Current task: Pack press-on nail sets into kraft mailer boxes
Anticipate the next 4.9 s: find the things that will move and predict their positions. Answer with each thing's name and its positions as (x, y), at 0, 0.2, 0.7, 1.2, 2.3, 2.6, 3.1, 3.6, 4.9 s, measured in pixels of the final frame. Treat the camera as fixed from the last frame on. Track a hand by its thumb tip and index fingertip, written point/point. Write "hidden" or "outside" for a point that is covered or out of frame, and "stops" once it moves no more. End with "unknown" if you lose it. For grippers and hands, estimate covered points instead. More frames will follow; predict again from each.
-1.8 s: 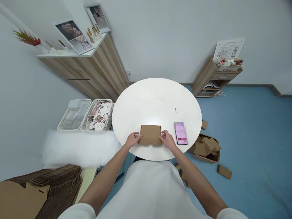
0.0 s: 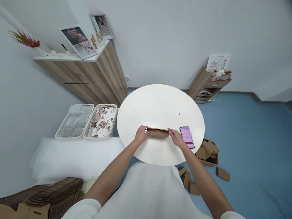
kraft mailer box: (157, 133) (157, 132) (158, 132) (158, 133) (158, 134) (158, 136) (160, 141) (161, 143) (239, 155)
left hand: (148, 131)/(149, 128) (148, 131)/(148, 127) (149, 131)/(149, 128) (149, 133)/(149, 127) (148, 133)/(148, 129) (147, 137)/(149, 133) (151, 146)/(149, 142) (154, 147)/(151, 141) (230, 153)/(226, 143)
right hand: (170, 132)/(167, 129) (169, 130)/(167, 128) (169, 129)/(167, 128) (169, 132)/(167, 129) (168, 136)/(167, 131) (169, 140)/(168, 134) (169, 151)/(170, 145) (170, 148)/(171, 143) (251, 169)/(253, 166)

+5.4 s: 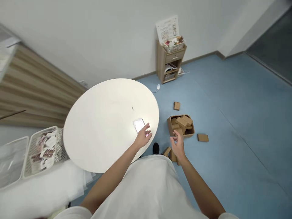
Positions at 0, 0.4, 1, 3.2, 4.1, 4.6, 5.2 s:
press-on nail set card: hidden hidden hidden (42, 158) (41, 161) (90, 158) (106, 156)
left hand: (152, 134)/(149, 124) (117, 148)/(115, 142) (70, 188)/(74, 179) (46, 161)/(42, 155) (35, 165)/(41, 155) (83, 161)/(90, 156) (98, 158)/(102, 152)
right hand: (172, 138)/(174, 131) (138, 140)/(137, 136) (84, 181)/(86, 178) (36, 161)/(39, 154) (46, 159)/(49, 152) (92, 154)/(93, 149) (113, 162)/(113, 146)

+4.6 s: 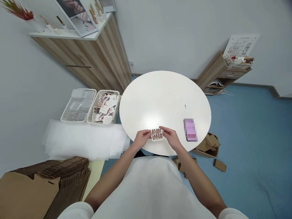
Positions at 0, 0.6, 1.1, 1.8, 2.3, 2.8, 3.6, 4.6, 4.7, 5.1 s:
press-on nail set card: (157, 134) (172, 140) (172, 137) (170, 134) (173, 130) (175, 131) (171, 134) (137, 121) (134, 119) (129, 113)
left hand: (153, 133)/(154, 132) (167, 138)/(166, 134) (165, 136)/(165, 133) (165, 131)/(164, 134) (168, 131)/(166, 132) (171, 140)/(170, 123) (168, 141)/(167, 128) (134, 126)/(135, 117) (131, 123)/(131, 114) (125, 116)/(126, 109)
right hand: (162, 132)/(160, 127) (179, 148)/(177, 133) (179, 136)/(178, 134) (178, 128)/(175, 124) (176, 139)/(179, 124) (179, 139)/(179, 125) (175, 140)/(175, 127) (142, 127)/(142, 116) (138, 124)/(138, 114) (133, 117)/(133, 110)

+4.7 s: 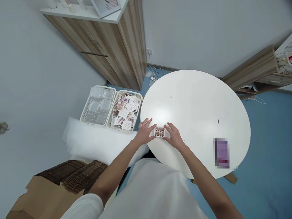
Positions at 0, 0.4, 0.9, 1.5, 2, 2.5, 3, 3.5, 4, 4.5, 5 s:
press-on nail set card: (159, 132) (151, 121) stops
clear hinged plastic case: hidden hidden hidden hidden hidden hidden hidden hidden (100, 119) (102, 117) (94, 120)
left hand: (155, 137)/(156, 126) (147, 125)/(149, 116) (146, 123)/(149, 115) (147, 125)/(146, 117) (148, 132)/(145, 123) (156, 164)/(154, 154) (143, 178)/(138, 166) (111, 147)/(110, 140) (98, 122)/(96, 115) (99, 122)/(98, 114) (91, 122)/(88, 115)
right hand: (163, 138)/(164, 126) (155, 126)/(155, 117) (154, 125)/(156, 115) (155, 127)/(158, 117) (159, 134)/(161, 124) (170, 154)/(167, 147) (156, 159)/(154, 155) (128, 143)/(128, 139) (106, 121)/(104, 116) (107, 119)/(107, 116) (97, 117)/(98, 115)

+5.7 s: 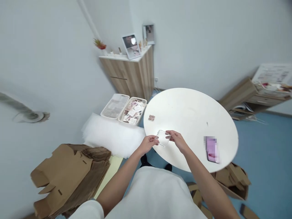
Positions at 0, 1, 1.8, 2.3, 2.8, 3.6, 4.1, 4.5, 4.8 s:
clear hinged plastic case: (162, 137) (192, 148) (197, 146) (199, 143) (202, 144) (202, 143) (203, 143) (202, 140) (199, 141)
left hand: (160, 140)/(160, 139) (188, 142)/(187, 141) (192, 157)/(193, 136) (195, 151)/(195, 136) (199, 155)/(197, 136) (199, 152)/(197, 136) (200, 152)/(197, 136) (201, 150)/(197, 134) (192, 141)/(190, 138)
right hand: (172, 131)/(167, 132) (198, 152)/(199, 152) (205, 146)/(203, 144) (201, 156)/(199, 141) (203, 154)/(200, 143) (201, 153)/(200, 142) (202, 153)/(201, 142) (203, 148)/(201, 139) (204, 142)/(199, 136)

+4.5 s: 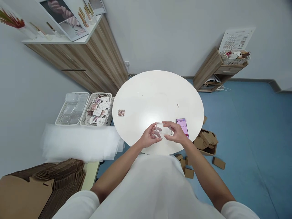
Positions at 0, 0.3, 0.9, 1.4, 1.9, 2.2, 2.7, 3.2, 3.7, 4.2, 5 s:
clear hinged plastic case: (162, 130) (161, 131) (161, 130) (158, 129) (153, 129) (150, 128) (150, 126) (154, 128) (154, 128) (153, 126) (153, 126)
left hand: (161, 140)/(159, 124) (156, 132)/(156, 129) (156, 137)/(155, 134) (153, 136)/(152, 133) (148, 135)/(148, 132) (145, 135)/(146, 131) (145, 134)/(145, 128) (150, 138)/(150, 131) (151, 138)/(149, 131) (124, 133)/(125, 127) (119, 118)/(121, 111)
right hand: (165, 138)/(163, 128) (165, 131)/(162, 126) (166, 117)/(162, 121) (164, 137)/(163, 131) (158, 135)/(159, 130) (155, 133)/(156, 129) (155, 132)/(155, 128) (158, 135)/(159, 130) (157, 136)/(159, 129) (151, 127)/(155, 121) (126, 118)/(127, 111)

